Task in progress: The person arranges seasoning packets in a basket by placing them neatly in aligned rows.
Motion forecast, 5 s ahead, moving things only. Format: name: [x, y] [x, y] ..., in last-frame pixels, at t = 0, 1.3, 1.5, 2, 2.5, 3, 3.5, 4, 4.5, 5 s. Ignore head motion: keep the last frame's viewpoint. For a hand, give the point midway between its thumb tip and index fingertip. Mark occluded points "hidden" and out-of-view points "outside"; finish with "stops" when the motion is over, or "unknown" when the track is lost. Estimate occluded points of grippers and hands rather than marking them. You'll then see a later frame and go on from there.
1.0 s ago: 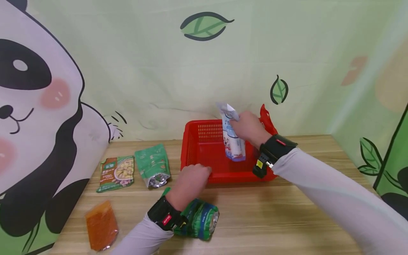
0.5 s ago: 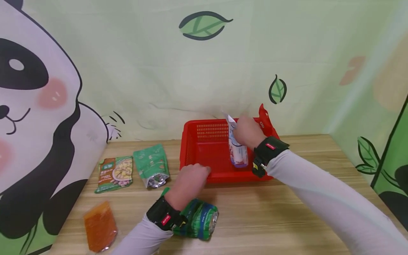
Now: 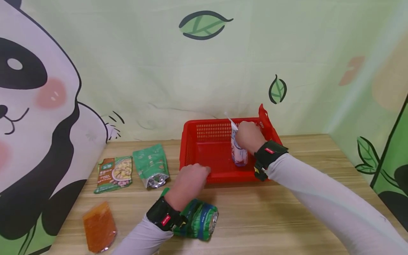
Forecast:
left hand: [207, 176] [207, 176] [207, 176] [206, 176] [206, 176] [206, 175] [206, 175] [206, 175] [186, 178] [162, 184]
right hand: [232, 139] [236, 143] [234, 146] [236, 147] [240, 147] [242, 154] [247, 171] [250, 175] stops

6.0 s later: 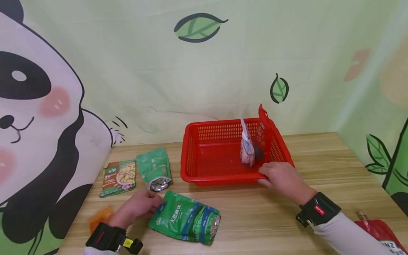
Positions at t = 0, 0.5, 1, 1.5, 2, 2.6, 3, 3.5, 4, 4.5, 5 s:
dark green salt pouch with blue stripe: [184, 217] [184, 218] [184, 217] [185, 217] [194, 218] [208, 209] [220, 206] [231, 203] [235, 205] [237, 198] [236, 198]
left hand: [165, 196] [167, 197] [176, 197] [176, 196] [192, 190] [209, 189] [218, 185] [230, 184] [232, 183] [226, 171] [221, 173]
right hand: [252, 176] [252, 176] [251, 176] [251, 177] [248, 178] [245, 176] [232, 186] [219, 195] [221, 195] [228, 191] [228, 191]

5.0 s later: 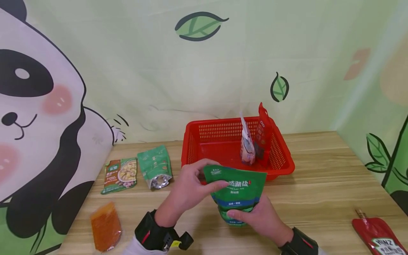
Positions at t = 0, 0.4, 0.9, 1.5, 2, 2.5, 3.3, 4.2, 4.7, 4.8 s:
dark green salt pouch with blue stripe: [235, 193] [237, 192] [236, 194] [234, 191] [224, 164] [220, 139] [224, 142] [234, 142] stops
left hand: [221, 171] [224, 174] [230, 179] [230, 172] [220, 154] [217, 130] [222, 131] [230, 133] [233, 138] [234, 138]
right hand: [228, 189] [228, 188] [227, 189] [228, 191] [252, 173] [258, 173] stops

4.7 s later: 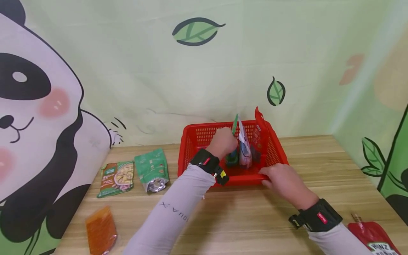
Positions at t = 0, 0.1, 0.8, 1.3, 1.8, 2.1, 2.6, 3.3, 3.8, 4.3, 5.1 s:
left hand: [230, 141] [231, 141] [234, 145] [234, 146] [235, 147] [235, 149] [226, 155] [200, 140] [178, 146] [156, 161] [150, 165]

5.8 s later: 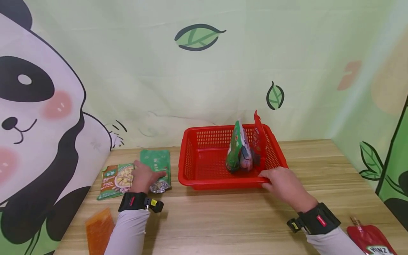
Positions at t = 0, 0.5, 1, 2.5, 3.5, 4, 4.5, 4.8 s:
light green salt pouch with silver bottom: [156, 169] [158, 168] [156, 165] [193, 166] [239, 185] [243, 187] [232, 204] [232, 204]
left hand: [152, 165] [151, 166] [158, 169] [198, 169] [234, 185] [227, 181] [232, 184] [233, 182]
right hand: [253, 179] [253, 179] [253, 178] [239, 177] [228, 176] [234, 175] [225, 190] [223, 192]

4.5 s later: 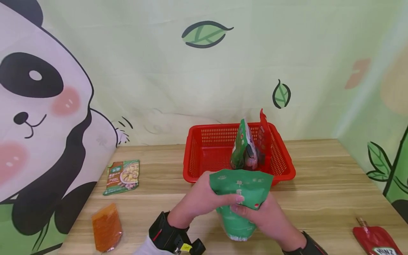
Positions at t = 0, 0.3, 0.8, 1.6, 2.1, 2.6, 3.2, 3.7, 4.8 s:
light green salt pouch with silver bottom: [240, 200] [239, 199] [238, 194] [219, 146] [218, 138] [219, 144] [223, 145] [224, 146] [225, 148]
left hand: [237, 182] [238, 180] [236, 180] [216, 141] [216, 130] [215, 135] [218, 135] [220, 135] [223, 148]
right hand: [230, 187] [228, 190] [230, 191] [256, 179] stops

